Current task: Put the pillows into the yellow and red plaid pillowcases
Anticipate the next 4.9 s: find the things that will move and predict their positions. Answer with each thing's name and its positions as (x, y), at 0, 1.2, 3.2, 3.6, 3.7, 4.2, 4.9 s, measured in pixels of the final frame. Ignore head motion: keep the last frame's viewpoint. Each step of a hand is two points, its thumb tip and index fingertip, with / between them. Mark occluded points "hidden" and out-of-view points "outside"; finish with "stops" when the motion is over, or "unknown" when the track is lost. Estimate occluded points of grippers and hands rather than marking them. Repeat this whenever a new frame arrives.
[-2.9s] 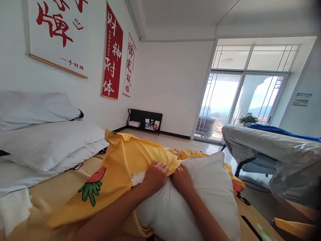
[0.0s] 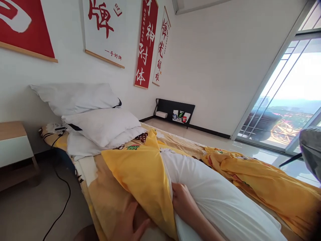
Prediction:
white pillow: (211, 194) (204, 192) (259, 221) (256, 220) (255, 219) (245, 219) (264, 237)
yellow carrot-print pillowcase: (143, 177) (135, 176) (152, 152) (149, 157) (147, 160) (170, 157) (166, 164)
left hand: (150, 218)/(147, 203) outside (145, 163)/(144, 163) unknown
right hand: (170, 196)/(167, 202) (167, 208)/(160, 209) unknown

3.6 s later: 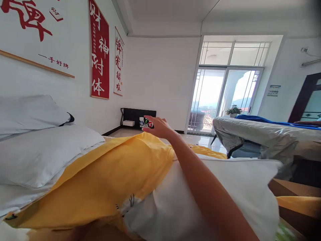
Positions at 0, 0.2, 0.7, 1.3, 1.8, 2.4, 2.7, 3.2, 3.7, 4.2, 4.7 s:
white pillow: (196, 194) (195, 194) (188, 198) (198, 205) (196, 203) (192, 200) (184, 197) (180, 197) (191, 176) (182, 181) (188, 180)
yellow carrot-print pillowcase: (113, 176) (111, 180) (134, 168) (128, 177) (150, 171) (139, 169) (133, 168) (131, 172) (125, 191) (103, 210) (115, 206)
right hand: (145, 132)/(145, 124) (135, 152)/(138, 154) (168, 137)/(176, 144) (180, 149)/(180, 153) (189, 157)/(187, 160) (195, 156)/(192, 154) (189, 157)/(186, 158) (188, 156)/(184, 155) (113, 167)/(113, 165) (108, 160)/(117, 166) (105, 168)/(114, 177)

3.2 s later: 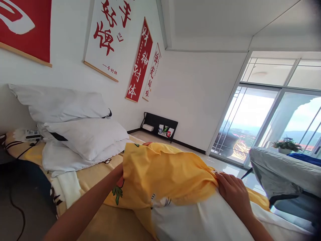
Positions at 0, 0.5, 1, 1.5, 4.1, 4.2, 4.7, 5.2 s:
white pillow: (206, 218) (233, 197) (231, 197) (236, 198) (213, 216) (213, 215) (213, 219) (220, 218)
yellow carrot-print pillowcase: (160, 174) (159, 188) (143, 195) (151, 196) (155, 184) (155, 183) (157, 179) (157, 177)
left hand: (151, 151)/(152, 144) (142, 178)/(141, 170) (132, 162)/(128, 167) (143, 156)/(139, 160) (138, 166)/(136, 167) (132, 164)/(131, 162) (145, 161)/(145, 159) (135, 153)/(132, 162)
right hand: (220, 179)/(215, 176) (158, 164)/(155, 163) (158, 157)/(160, 164) (151, 163)/(157, 172) (177, 151)/(184, 158) (178, 153)/(183, 160) (181, 157)/(184, 166) (190, 151)/(191, 157)

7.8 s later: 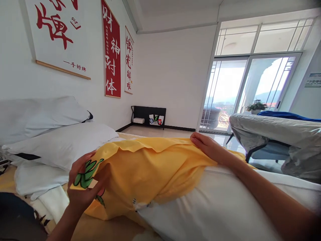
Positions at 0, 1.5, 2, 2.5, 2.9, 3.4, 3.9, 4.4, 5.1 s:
white pillow: (221, 208) hidden hidden (214, 194) (197, 179) (185, 173) (188, 170) (184, 153) (193, 181)
yellow carrot-print pillowcase: (143, 174) (154, 166) (165, 162) (162, 155) (134, 157) (130, 174) (126, 166) (120, 170) (127, 173)
left hand: (108, 170)/(92, 154) (95, 138)/(99, 146) (133, 153)/(130, 160) (126, 145)/(125, 156) (117, 145)/(118, 156) (122, 154)/(120, 152) (164, 183)/(160, 182) (175, 192)/(167, 185) (175, 208)/(174, 207)

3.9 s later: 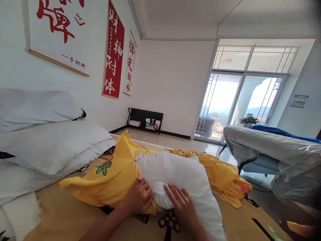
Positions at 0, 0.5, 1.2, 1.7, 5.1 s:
white pillow: (181, 182) (176, 165) (185, 200) hidden (169, 215)
yellow carrot-print pillowcase: (113, 174) (106, 179) (112, 183) (111, 185) (171, 167)
left hand: (153, 195)/(149, 194) (165, 209)/(156, 200) (163, 230)/(161, 227) (151, 209)/(147, 210) (178, 188)/(178, 178)
right hand: (176, 197)/(164, 186) (151, 162)/(145, 163) (158, 193)/(151, 195) unknown

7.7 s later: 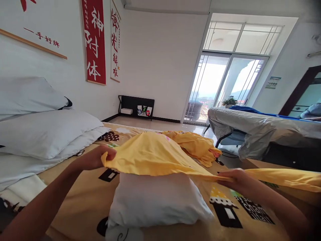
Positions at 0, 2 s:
white pillow: (155, 197) (153, 178)
yellow carrot-print pillowcase: (153, 157) (153, 150)
left hand: (117, 155)/(105, 156) (143, 167)/(146, 168)
right hand: (213, 176)/(217, 179) (158, 173)/(158, 175)

